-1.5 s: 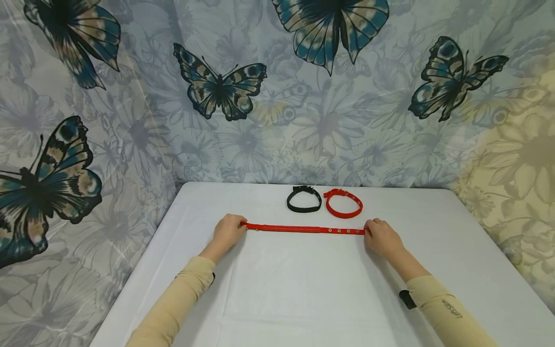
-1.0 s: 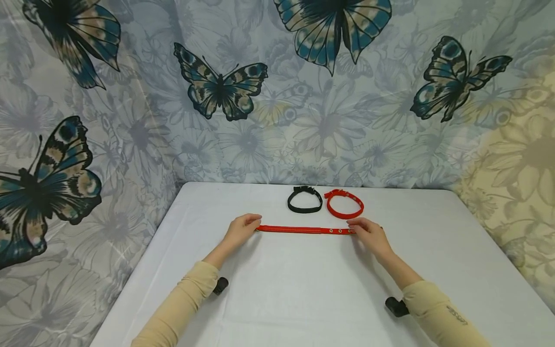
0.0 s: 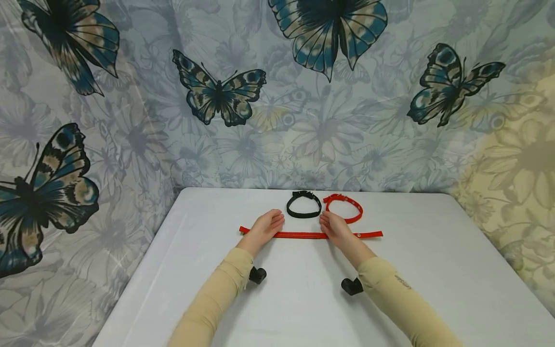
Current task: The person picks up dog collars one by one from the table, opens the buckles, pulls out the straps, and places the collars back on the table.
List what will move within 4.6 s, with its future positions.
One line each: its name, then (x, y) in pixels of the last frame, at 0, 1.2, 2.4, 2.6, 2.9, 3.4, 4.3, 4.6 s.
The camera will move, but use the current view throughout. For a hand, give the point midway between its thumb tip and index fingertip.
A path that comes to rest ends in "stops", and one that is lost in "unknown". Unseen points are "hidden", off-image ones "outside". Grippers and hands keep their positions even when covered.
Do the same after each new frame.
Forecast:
black dog collar: (304, 204) (304, 204) (304, 210) (303, 212) (303, 217) (303, 227) (304, 252) (305, 257)
left hand: (287, 212) (294, 203) (297, 212) (295, 216) (293, 221) (293, 232) (293, 260) (293, 264)
right hand: (333, 213) (330, 206) (329, 214) (328, 216) (327, 221) (327, 233) (327, 259) (327, 263)

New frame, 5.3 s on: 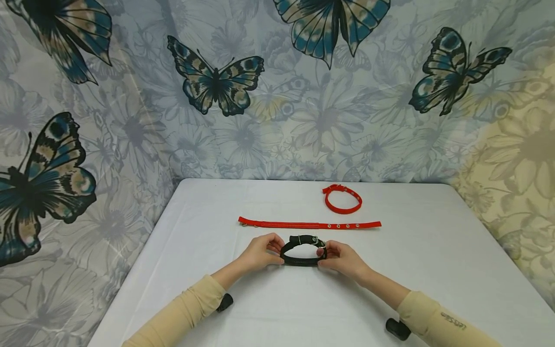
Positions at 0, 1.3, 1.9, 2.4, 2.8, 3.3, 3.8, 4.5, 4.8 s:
left hand: (291, 255) (295, 249) (294, 249) (297, 247) (298, 246) (299, 247) (300, 248) stops
right hand: (327, 261) (328, 257) (328, 250) (327, 248) (328, 249) (325, 246) stops

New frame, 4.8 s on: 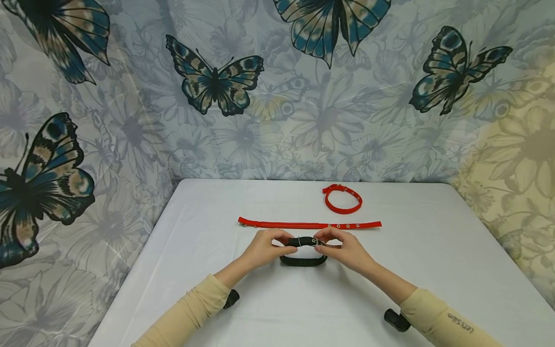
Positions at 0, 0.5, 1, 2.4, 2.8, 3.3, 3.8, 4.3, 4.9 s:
right hand: (323, 244) (317, 243) (315, 243) (317, 240) (315, 241) (309, 243) (311, 242) (313, 235) (322, 232)

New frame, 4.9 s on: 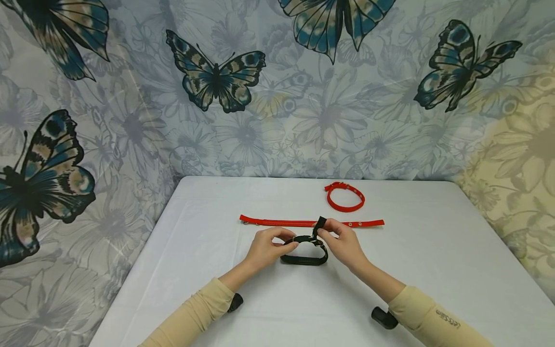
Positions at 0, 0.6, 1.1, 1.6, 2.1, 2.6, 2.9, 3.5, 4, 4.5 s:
black dog collar: (304, 249) (304, 247) (301, 247) (300, 250) (300, 257) (298, 260) stops
right hand: (325, 230) (325, 228) (325, 226) (324, 222) (322, 225) (318, 227) (317, 230) (317, 230) (316, 230) (314, 227)

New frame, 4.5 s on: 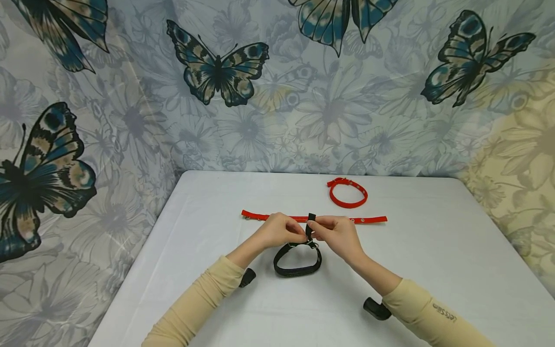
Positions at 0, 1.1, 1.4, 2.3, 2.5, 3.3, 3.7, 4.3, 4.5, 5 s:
left hand: (314, 241) (312, 240) (312, 240) (311, 238) (311, 237) (308, 236) (303, 233) (302, 231) stops
right hand: (317, 224) (321, 223) (324, 223) (326, 222) (326, 223) (322, 226) (316, 251) (316, 245) stops

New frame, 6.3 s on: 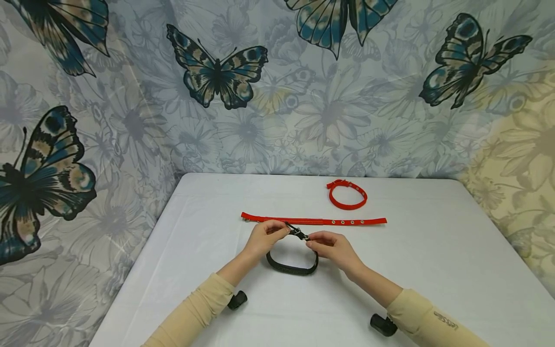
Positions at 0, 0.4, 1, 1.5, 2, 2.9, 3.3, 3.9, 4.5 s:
black dog collar: (292, 251) (294, 252) (294, 252) (297, 252) (299, 253) stops
left hand: (296, 231) (295, 231) (297, 232) (296, 233) (297, 236) (298, 239) (298, 238) (291, 237) (279, 232)
right hand: (315, 242) (317, 243) (314, 241) (316, 239) (317, 240) (315, 240) (317, 241) (327, 240) (348, 234)

